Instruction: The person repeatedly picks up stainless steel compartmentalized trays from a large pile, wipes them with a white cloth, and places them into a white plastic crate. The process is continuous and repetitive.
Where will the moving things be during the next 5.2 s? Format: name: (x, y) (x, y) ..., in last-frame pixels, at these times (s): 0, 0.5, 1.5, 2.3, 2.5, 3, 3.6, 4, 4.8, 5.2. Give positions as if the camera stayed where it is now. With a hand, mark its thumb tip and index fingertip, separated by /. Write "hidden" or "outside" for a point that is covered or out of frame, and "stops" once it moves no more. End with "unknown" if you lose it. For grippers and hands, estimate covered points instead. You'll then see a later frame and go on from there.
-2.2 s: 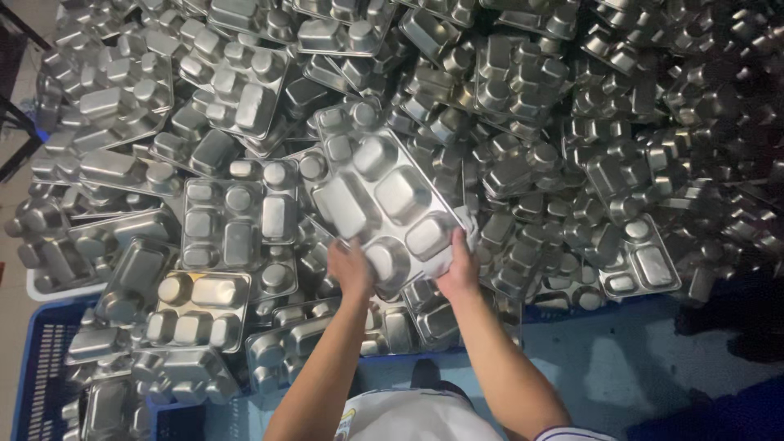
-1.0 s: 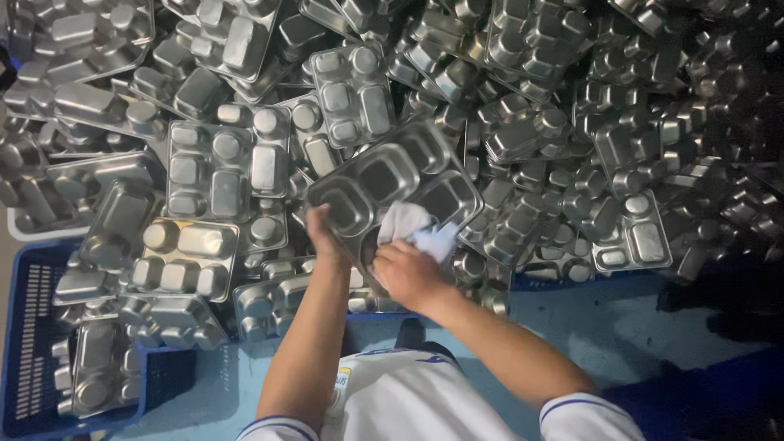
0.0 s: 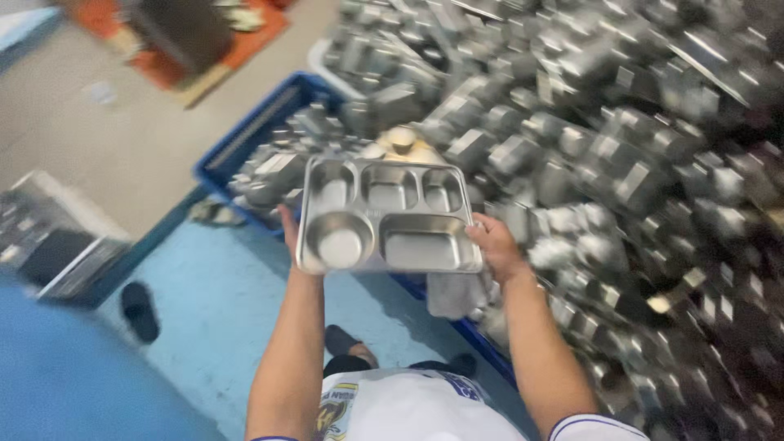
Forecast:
steel compartment tray: (387, 216) (219, 211) (27, 208) outside outside hidden hidden hidden hidden hidden
white cloth: (456, 292) (341, 254) (155, 235) (203, 189) (235, 193) (352, 286) (519, 361) (594, 437) (577, 423) (601, 438)
steel compartment tray: (613, 361) (613, 361) (613, 361) (613, 361) (613, 361) (613, 361) (613, 361) (586, 371) (585, 379) (598, 391)
left hand: (279, 208)/(321, 190) (246, 254)/(236, 243) (71, 269)/(64, 271) (190, 191)/(203, 188) (230, 183)/(246, 179) (346, 276)/(359, 271) (487, 377)/(508, 369) (547, 366)/(542, 346) (545, 348)/(552, 353) (548, 354)/(547, 355)
right hand: (468, 228)/(459, 218) (320, 212)/(321, 209) (136, 212)/(141, 210) (208, 162)/(210, 162) (247, 189)/(260, 176) (373, 303)/(381, 289) (520, 400)/(516, 383) outside/(606, 434) (591, 429)/(580, 416) (615, 439)/(611, 433)

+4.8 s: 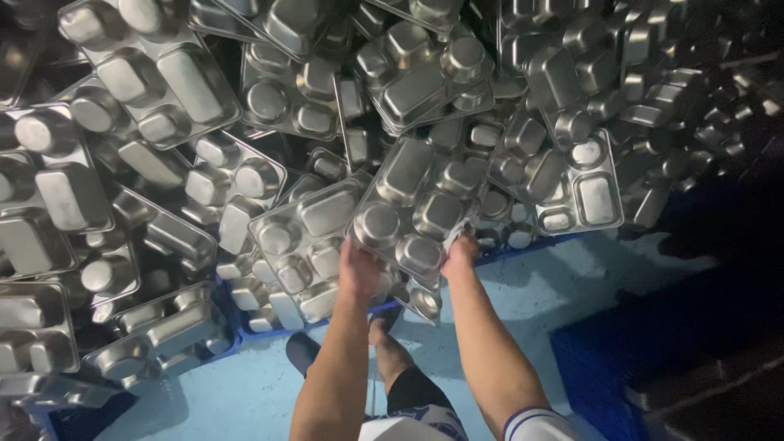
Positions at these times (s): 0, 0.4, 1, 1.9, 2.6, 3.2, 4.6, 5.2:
white cloth: (456, 235) (479, 224) (494, 230) (449, 250) (408, 256) (165, 354) (391, 221) (367, 228)
steel compartment tray: (416, 206) (433, 200) (454, 190) (390, 220) (311, 241) (135, 304) outside outside
steel compartment tray: (309, 245) (309, 245) (328, 241) (322, 257) stops
left hand: (348, 238)/(366, 227) (364, 233)/(374, 226) (363, 237)/(359, 225) (312, 253)/(342, 236) (232, 270)/(269, 230) (149, 290)/(191, 258) (142, 423)/(204, 332) outside/(297, 352)
right hand: (467, 228)/(454, 226) (486, 214)/(482, 209) (503, 222)/(488, 207) (450, 236)/(433, 234) (422, 245)/(418, 239) (202, 373)/(195, 316) (369, 245)/(390, 214) (362, 215)/(367, 194)

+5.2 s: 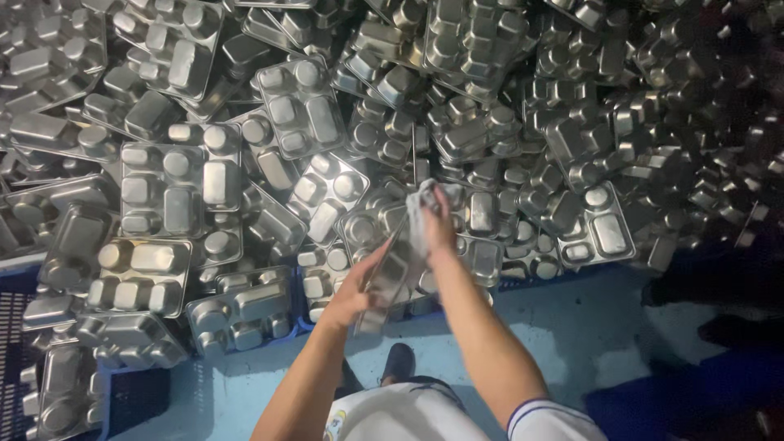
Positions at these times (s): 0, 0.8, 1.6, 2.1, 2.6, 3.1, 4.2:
white cloth: (426, 214) (408, 272) (322, 287) (183, 384) (172, 401) outside outside
steel compartment tray: (392, 263) (350, 245) (249, 311) (176, 368) outside outside outside
left hand: (374, 303)/(390, 248) (286, 275)/(314, 245) (200, 342)/(217, 310) (144, 413)/(146, 371) outside outside outside
right hand: (425, 202)/(427, 195) (374, 258)/(372, 253) (313, 265)/(312, 238) (191, 355)/(142, 362) (198, 440)/(167, 397) outside outside

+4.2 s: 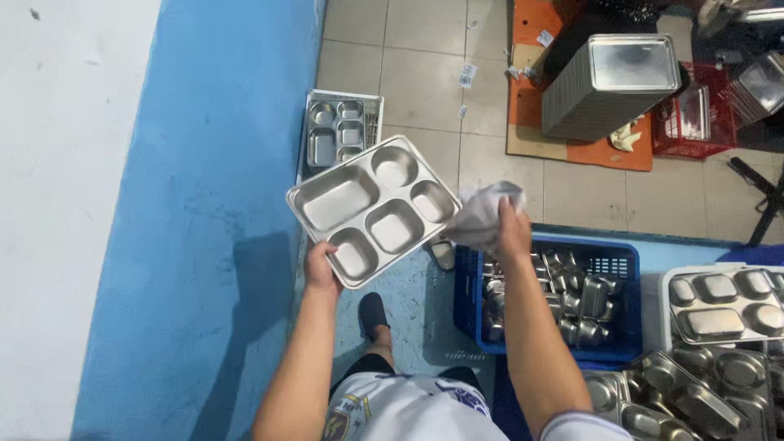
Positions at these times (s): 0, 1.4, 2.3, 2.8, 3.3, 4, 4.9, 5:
white cloth: (485, 214) (421, 194) (379, 205) (376, 250) (392, 164) (395, 229) (378, 187) (371, 192)
steel compartment tray: (374, 211) (360, 166) (330, 202) (333, 202) (357, 223) (340, 227) (318, 167) (318, 167)
left hand: (334, 247)/(341, 226) (286, 202)/(295, 208) (273, 203)/(279, 172) (275, 189)/(283, 156) (325, 229)/(340, 205) (326, 216)/(295, 200) (334, 204)/(317, 190) (356, 197)/(341, 172)
right hand: (504, 200)/(487, 206) (409, 209)/(408, 190) (368, 232)/(369, 190) (379, 299)/(359, 275) (392, 160)/(379, 175) (383, 245)/(390, 235) (380, 192)/(378, 193) (386, 197)/(381, 192)

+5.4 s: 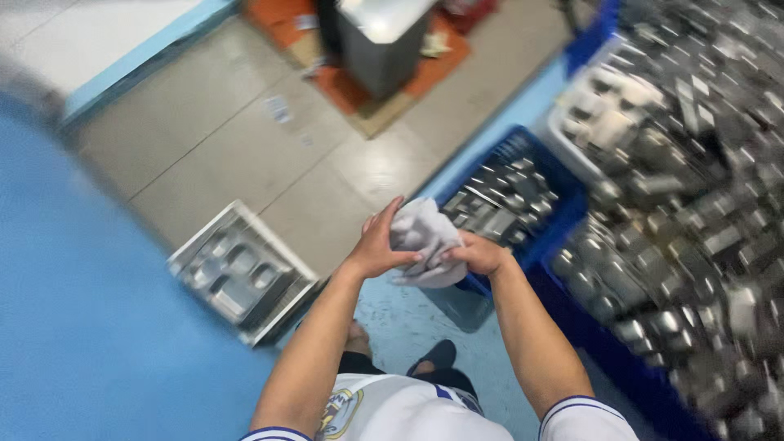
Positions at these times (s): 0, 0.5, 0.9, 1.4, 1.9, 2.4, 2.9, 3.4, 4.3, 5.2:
white cloth: (425, 243) (586, 317) (672, 362) (694, 394) outside outside outside (741, 367) outside outside
steel compartment tray: hidden outside outside outside outside (673, 425) (707, 385) (739, 307) outside outside
left hand: (418, 257)/(402, 203) (575, 269)/(577, 265) (688, 295)/(700, 290) (687, 407)/(698, 401) (664, 410)/(661, 396) (639, 391)/(631, 403) (674, 354)/(660, 354) (709, 297)/(685, 274) outside outside
right hand: (443, 259)/(426, 244) (616, 348)/(629, 342) (704, 435)/(717, 439) (691, 409)/(677, 395) outside outside outside/(721, 435) (763, 365)/(754, 356) outside outside

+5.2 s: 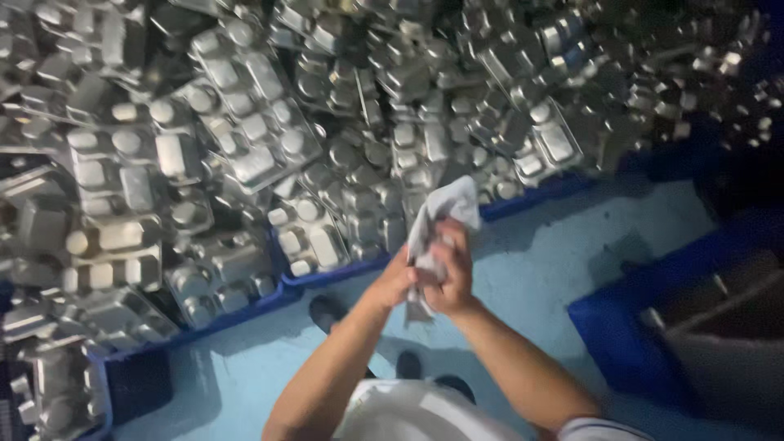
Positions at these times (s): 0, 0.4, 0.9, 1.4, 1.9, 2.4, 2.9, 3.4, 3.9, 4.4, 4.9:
white cloth: (441, 220) (415, 285) (382, 313) (384, 290) (386, 290) (377, 269) (395, 240) (434, 269) (370, 227) (418, 260) (365, 371)
steel compartment tray: (419, 263) (421, 275) (343, 262) (308, 275) (313, 292) (321, 254) (317, 287) (319, 280) (344, 286) (312, 301) (287, 267)
left hand: (405, 273)/(428, 217) (389, 276)/(412, 245) (289, 285)/(316, 255) (245, 299)/(279, 254) (276, 318)/(299, 268) (276, 277)/(306, 250) (267, 301)/(302, 265) (257, 304)/(297, 261) (334, 320)/(355, 284) (235, 325)/(264, 288) (273, 320)/(273, 252)
right hand: (414, 266)/(425, 238) (413, 310)/(424, 256) (383, 371)/(355, 340) (392, 323)/(379, 296) (372, 309)/(379, 258) (356, 310)/(365, 272) (396, 258)/(400, 246) (434, 239)/(428, 239) (364, 234)/(378, 208) (405, 225)/(397, 237) (380, 357)/(359, 323)

